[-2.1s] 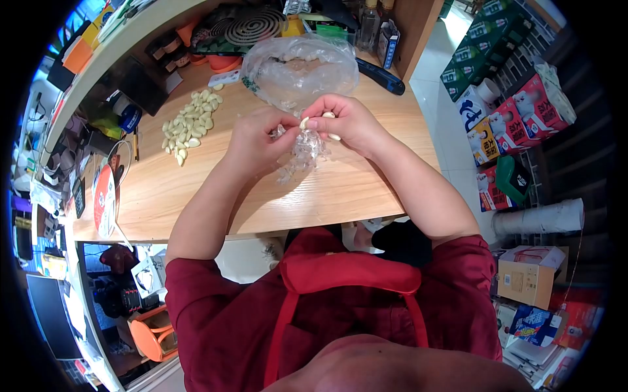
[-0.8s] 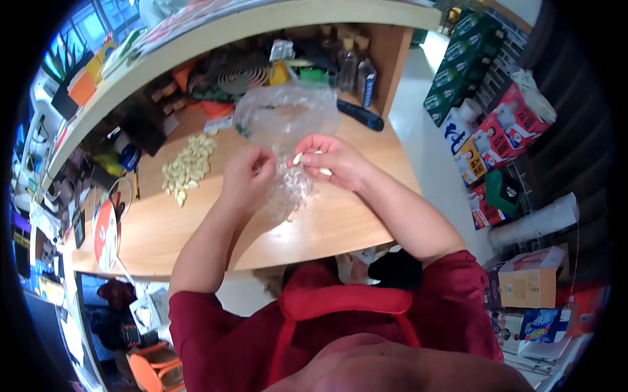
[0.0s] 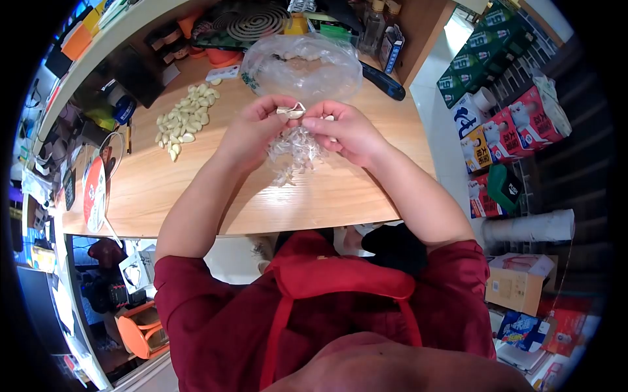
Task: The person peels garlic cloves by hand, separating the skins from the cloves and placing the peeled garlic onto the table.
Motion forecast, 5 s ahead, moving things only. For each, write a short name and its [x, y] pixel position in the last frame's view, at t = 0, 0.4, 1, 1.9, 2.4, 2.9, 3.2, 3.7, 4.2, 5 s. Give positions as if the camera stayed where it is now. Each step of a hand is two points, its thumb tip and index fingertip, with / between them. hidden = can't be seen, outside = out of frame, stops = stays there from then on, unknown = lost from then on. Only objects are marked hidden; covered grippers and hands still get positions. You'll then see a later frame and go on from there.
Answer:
garlic clove: [292, 112] [300, 115] [310, 111] [311, 117] [302, 126] [302, 124] [301, 126] [299, 131] [317, 100] [300, 121]
left hand: [287, 116]/[293, 104] [295, 119]/[295, 110] [278, 126]/[287, 118] [289, 124]/[288, 117] [291, 134]/[297, 124] [299, 130]/[297, 124] [298, 128]/[300, 123] [297, 133]/[297, 129] [280, 115]/[283, 115] [296, 124]/[299, 116]
right hand: [309, 121]/[309, 119] [304, 124]/[312, 119] [321, 110]/[316, 108] [316, 111]/[312, 121] [310, 127]/[305, 133] [308, 130]/[306, 119] [311, 131]/[305, 118] [309, 136]/[307, 126] [321, 105]/[312, 102] [305, 128]/[305, 124]

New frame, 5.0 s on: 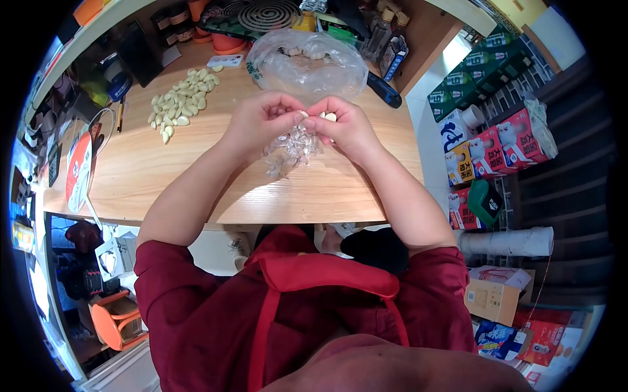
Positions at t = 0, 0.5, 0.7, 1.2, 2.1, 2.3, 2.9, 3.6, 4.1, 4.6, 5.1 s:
right hand: [308, 122]/[307, 118] [306, 122]/[307, 118] [306, 122]/[307, 119] [307, 119]/[308, 116] [305, 122]/[307, 118] [305, 122]/[305, 120] [307, 120]/[308, 116] [304, 127]/[308, 117] [305, 128]/[309, 117] [311, 117]/[312, 113] [319, 110]/[314, 108]

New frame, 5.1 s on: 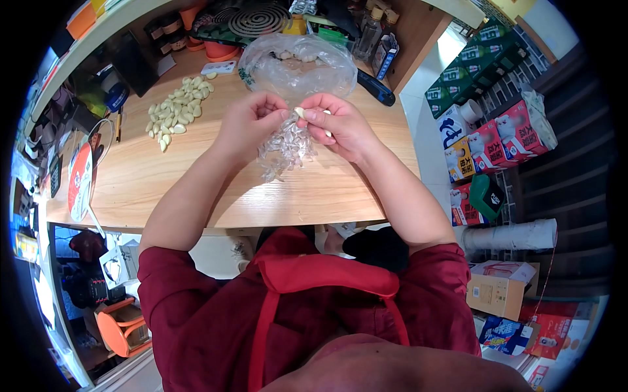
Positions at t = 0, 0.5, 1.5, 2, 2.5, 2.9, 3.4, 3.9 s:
garlic clove: [299, 112] [296, 119] [293, 120] [305, 111] [299, 115] [299, 123] [298, 128] [299, 119]
left hand: [286, 111]/[286, 110] [288, 118]/[291, 114] [285, 119]/[291, 118] [278, 109]/[281, 105] [284, 110]/[289, 117] [296, 125]/[292, 132] [296, 131]/[292, 138] [296, 123]/[296, 128]
right hand: [309, 112]/[305, 110] [307, 119]/[304, 116] [296, 130]/[294, 116] [313, 112]/[312, 107] [310, 115]/[308, 111] [300, 130]/[299, 122] [302, 128]/[304, 125] [308, 117]/[306, 118]

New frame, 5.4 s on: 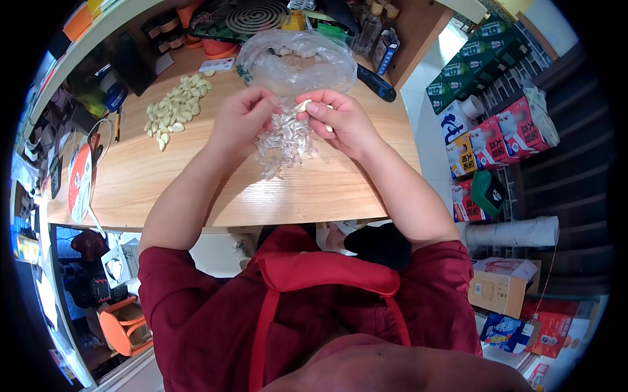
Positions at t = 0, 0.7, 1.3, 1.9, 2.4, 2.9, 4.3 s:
garlic clove: [303, 106] [297, 116] [298, 117] [298, 119] [312, 106] hidden hidden
handful of peeled garlic cloves: [329, 119] [325, 124] [326, 125] [327, 128] [333, 115] [192, 91] hidden
left hand: [275, 104]/[276, 107] [284, 121]/[289, 114] [285, 123]/[289, 116] [280, 118]/[279, 114] [276, 121]/[277, 119] [275, 128]/[282, 115] [271, 118]/[278, 113]
right hand: [311, 105]/[300, 102] [305, 113]/[295, 111] [306, 113]/[298, 113] [307, 114]/[296, 114] [323, 101]/[313, 97] [170, 95]/[174, 97] [312, 62]/[319, 55]

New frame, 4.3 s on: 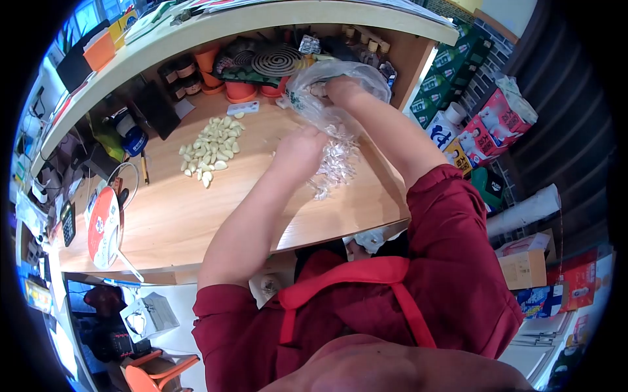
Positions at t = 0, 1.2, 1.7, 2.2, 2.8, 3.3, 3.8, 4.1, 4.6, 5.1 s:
garlic bulb: hidden [334, 135] [335, 141] [341, 153] [338, 155] [333, 149] [323, 135] [298, 128] [295, 130] [278, 124]
small garlic clove: hidden hidden hidden hidden hidden hidden [339, 140] [342, 135] [332, 165] [332, 190]
pile of garlic skins: [335, 164] [335, 164] [335, 164] [335, 164] [335, 164] [335, 164] [335, 164] [335, 164] [337, 147] [345, 145]
left hand: [318, 147]/[323, 143] [337, 149]/[329, 116] [331, 141]/[328, 123] [351, 167]/[342, 131] [351, 163]/[347, 134] [349, 156]/[340, 133] [341, 135]/[338, 126] [309, 133]/[309, 124] [306, 135]/[306, 126] [286, 129]/[287, 117]
right hand: [330, 99]/[333, 93] [346, 135]/[340, 124] [342, 145]/[351, 142] [341, 150]/[350, 150] [346, 140]/[335, 150] [347, 132]/[334, 149] [344, 133]/[331, 144] [346, 134]/[332, 136] [335, 164]/[324, 167] [335, 190]/[322, 193]

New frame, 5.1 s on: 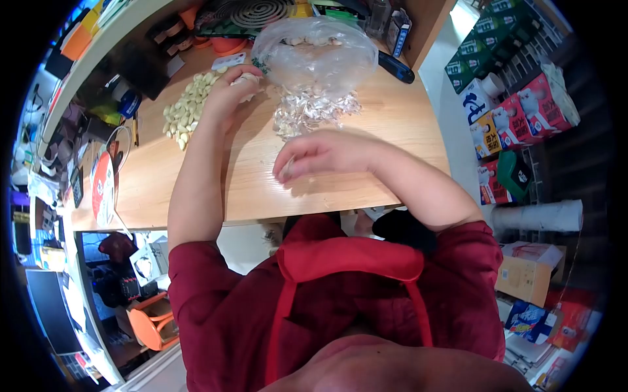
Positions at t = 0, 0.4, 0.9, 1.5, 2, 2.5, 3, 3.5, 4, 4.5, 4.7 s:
garlic bulb: [247, 82] [264, 99] hidden hidden hidden hidden hidden hidden hidden hidden hidden
small garlic clove: [289, 167] [310, 120] [313, 99] [303, 104] [311, 109] [311, 103] [310, 110] [307, 112] [327, 80] [310, 101] [308, 104]
pile of garlic skins: [312, 110] [304, 115] [312, 127] stops
left hand: [255, 87]/[259, 73] [273, 103]/[276, 92] [294, 106]/[292, 95] [305, 112]/[304, 99] [302, 107]/[304, 95] [304, 107]/[305, 104] [303, 112]/[303, 109] [301, 110]/[299, 109] [301, 111]/[301, 111] [300, 103]/[301, 95] [301, 105]/[302, 99]
right hand: [290, 168]/[279, 168] [311, 124]/[297, 120] [323, 95]/[311, 87] [316, 109]/[314, 97] [317, 112]/[309, 101] [316, 111]/[312, 97] [317, 115]/[313, 103] [313, 119]/[310, 103] [334, 83]/[324, 74] [318, 103]/[307, 100] [316, 106]/[305, 103]

